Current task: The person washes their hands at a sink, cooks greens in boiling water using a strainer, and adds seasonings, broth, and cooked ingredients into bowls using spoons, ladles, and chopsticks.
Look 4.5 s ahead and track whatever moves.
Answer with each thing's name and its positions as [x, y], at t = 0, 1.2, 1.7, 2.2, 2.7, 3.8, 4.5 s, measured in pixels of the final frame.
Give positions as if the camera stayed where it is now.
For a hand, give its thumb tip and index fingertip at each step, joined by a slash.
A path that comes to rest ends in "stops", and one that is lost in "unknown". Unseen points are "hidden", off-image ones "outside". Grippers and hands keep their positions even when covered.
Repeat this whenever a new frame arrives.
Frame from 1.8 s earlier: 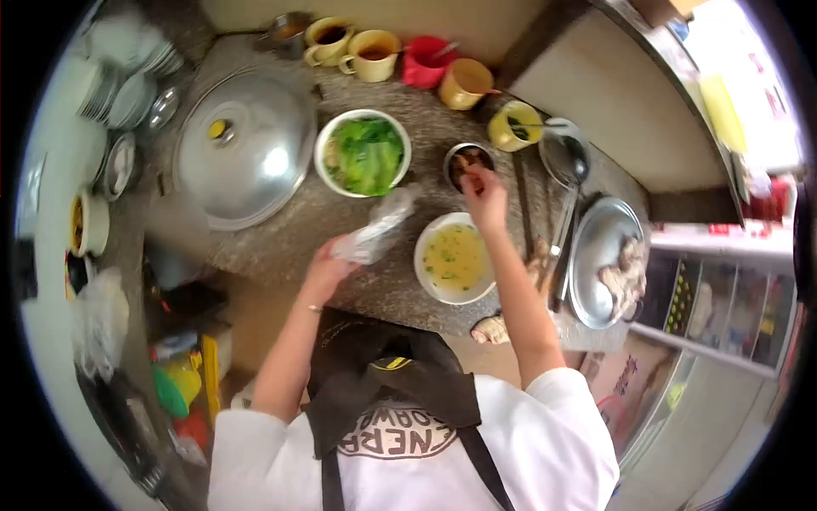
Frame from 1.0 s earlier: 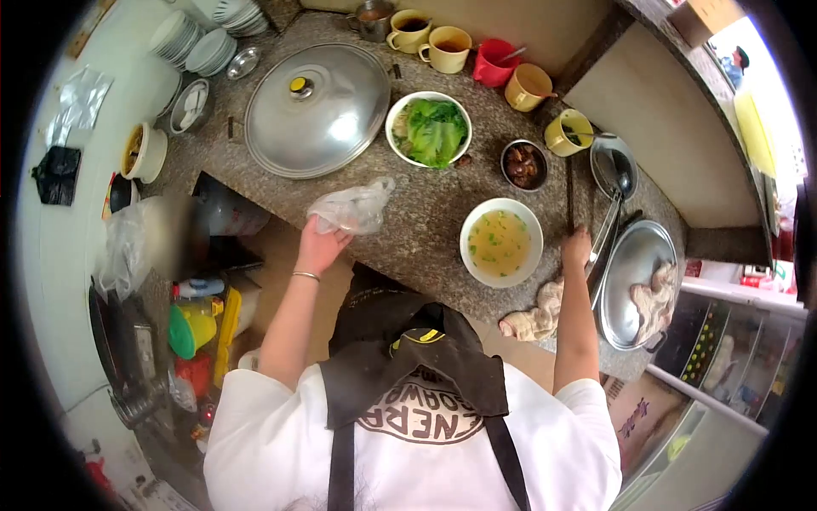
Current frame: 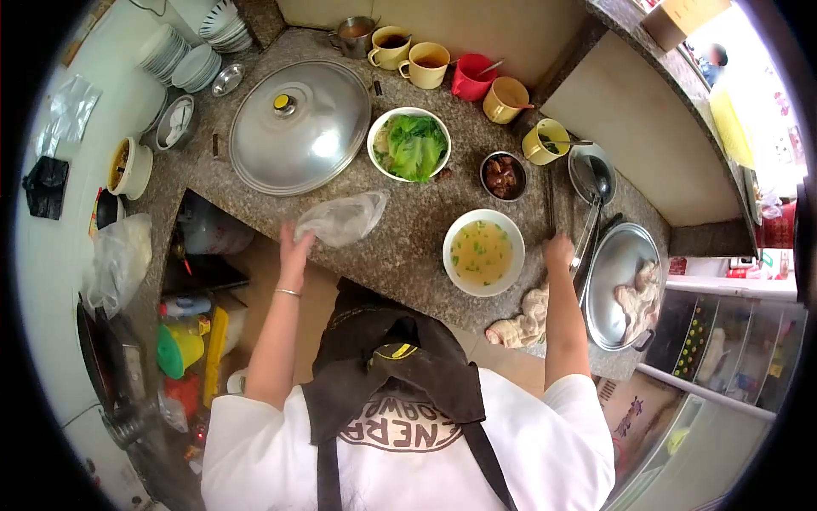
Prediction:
pair of long dark chopsticks: [551, 224] [687, 307] [494, 283] [516, 277] [517, 211] [507, 188] [461, 210]
left hand: [310, 229]/[290, 221] [454, 262]/[454, 244] [464, 235]/[498, 236] [433, 226]/[465, 239] [388, 262]/[400, 262] [379, 253]/[388, 253] [355, 254]/[365, 254]
right hand: [548, 241]/[558, 242] [671, 292]/[658, 286] [507, 303]/[506, 271] [528, 262]/[507, 270] [513, 202]/[512, 200] [564, 189]/[548, 200] [500, 204]/[492, 214]

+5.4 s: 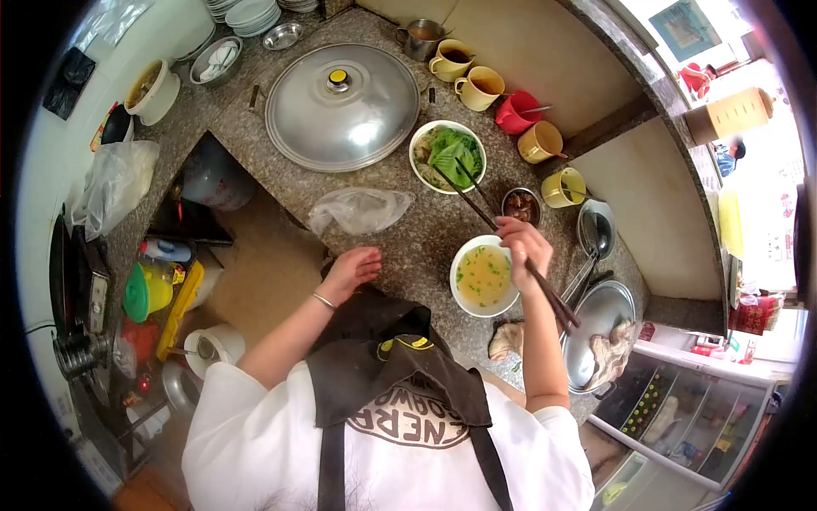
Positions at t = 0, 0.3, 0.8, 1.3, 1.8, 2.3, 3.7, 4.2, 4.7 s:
pair of long dark chopsticks: [508, 243] [527, 231] [525, 224] [558, 226] [556, 230] [606, 298] [537, 224] [531, 229] [533, 237]
small steel bowl: [521, 207] [521, 207] [521, 207] [521, 207] [521, 207] [521, 207] [454, 135] [472, 132] [470, 138]
green lettuce leaves: [456, 155] [456, 155] [460, 153] [466, 154] [482, 161] stops
brown meat pieces: [518, 207] [518, 207] [518, 207] [518, 207] [518, 207] [518, 207] [451, 156] [448, 168] [448, 168]
left hand: [369, 250]/[377, 251] [368, 249]/[376, 250] [369, 249]/[378, 251] [368, 250]/[376, 252] [387, 245]/[393, 248] [475, 223]/[474, 226] [434, 139]/[429, 135] [443, 137]/[444, 133] [444, 137]/[445, 132]
right hand: [514, 236]/[508, 240] [528, 222]/[517, 226] [516, 214]/[513, 217] [583, 227]/[562, 235] [558, 217]/[547, 220] [637, 325]/[617, 320] [562, 228]/[539, 227] [546, 223]/[525, 225] [547, 228]/[526, 233]

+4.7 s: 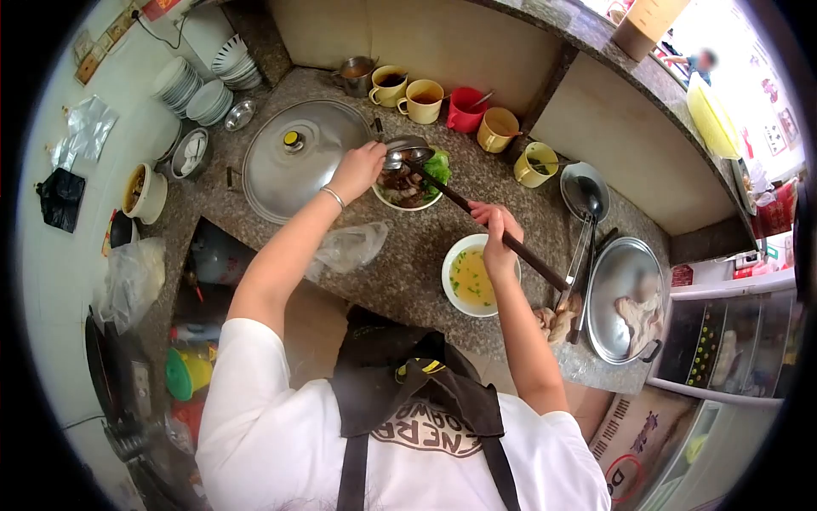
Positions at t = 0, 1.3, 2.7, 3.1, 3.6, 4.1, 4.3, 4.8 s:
pair of long dark chopsticks: [488, 222] [499, 211] [510, 211] [514, 212] [478, 211] [486, 204] [479, 209] [488, 214]
small steel bowl: [406, 152] [359, 158] [360, 153] [361, 153] [377, 159] stops
green lettuce leaves: [435, 172] [430, 169] [414, 167] [416, 167] [409, 167] [390, 176] [395, 170] [405, 169]
left hand: [382, 160]/[382, 155] [343, 175]/[339, 176] [343, 171]/[341, 173] [346, 169]/[343, 171] [359, 170]/[357, 173] stops
right hand: [496, 208]/[481, 220] [534, 216]/[518, 219] [520, 202]/[510, 210] [555, 216]/[540, 222] [506, 199]/[493, 212] [514, 200]/[498, 210] [502, 200]/[492, 213] [501, 204]/[492, 214]

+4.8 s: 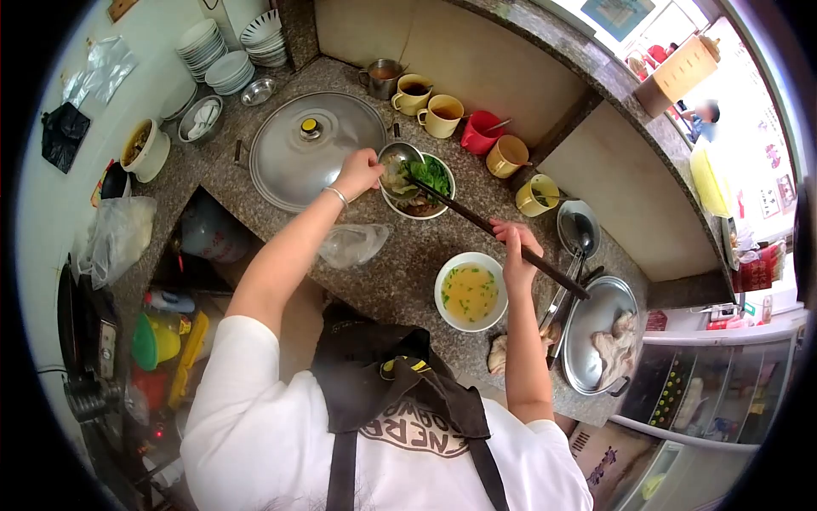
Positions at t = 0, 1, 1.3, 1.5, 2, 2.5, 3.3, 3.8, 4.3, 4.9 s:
pair of long dark chopsticks: [498, 234] [501, 235] [509, 232] [505, 232] [497, 231] [504, 231] [515, 240] [503, 240] [481, 234] [395, 288]
small steel bowl: [401, 167] [422, 172] [411, 169] [410, 166] [412, 164] [410, 161] [413, 151] [352, 166] [261, 268] [236, 267]
green lettuce leaves: [424, 178] [413, 174] [407, 181] [405, 176] [416, 168] [418, 170] [427, 176] stops
left hand: [382, 167]/[374, 170] [395, 173]/[391, 176] [388, 172]/[384, 173] [388, 168]/[383, 169] [389, 169]/[386, 171] [390, 165]/[382, 166] [394, 151]/[391, 146] [326, 182]/[324, 184] [256, 294]/[256, 296] [227, 288]/[226, 291]
right hand: [512, 227]/[501, 235] [525, 232]/[509, 241] [531, 227]/[515, 237] [524, 223]/[509, 233] [520, 225]/[506, 236] [522, 225]/[508, 234] [529, 231]/[514, 241] [519, 230]/[507, 240] [511, 227]/[497, 241] [412, 280]/[405, 291]

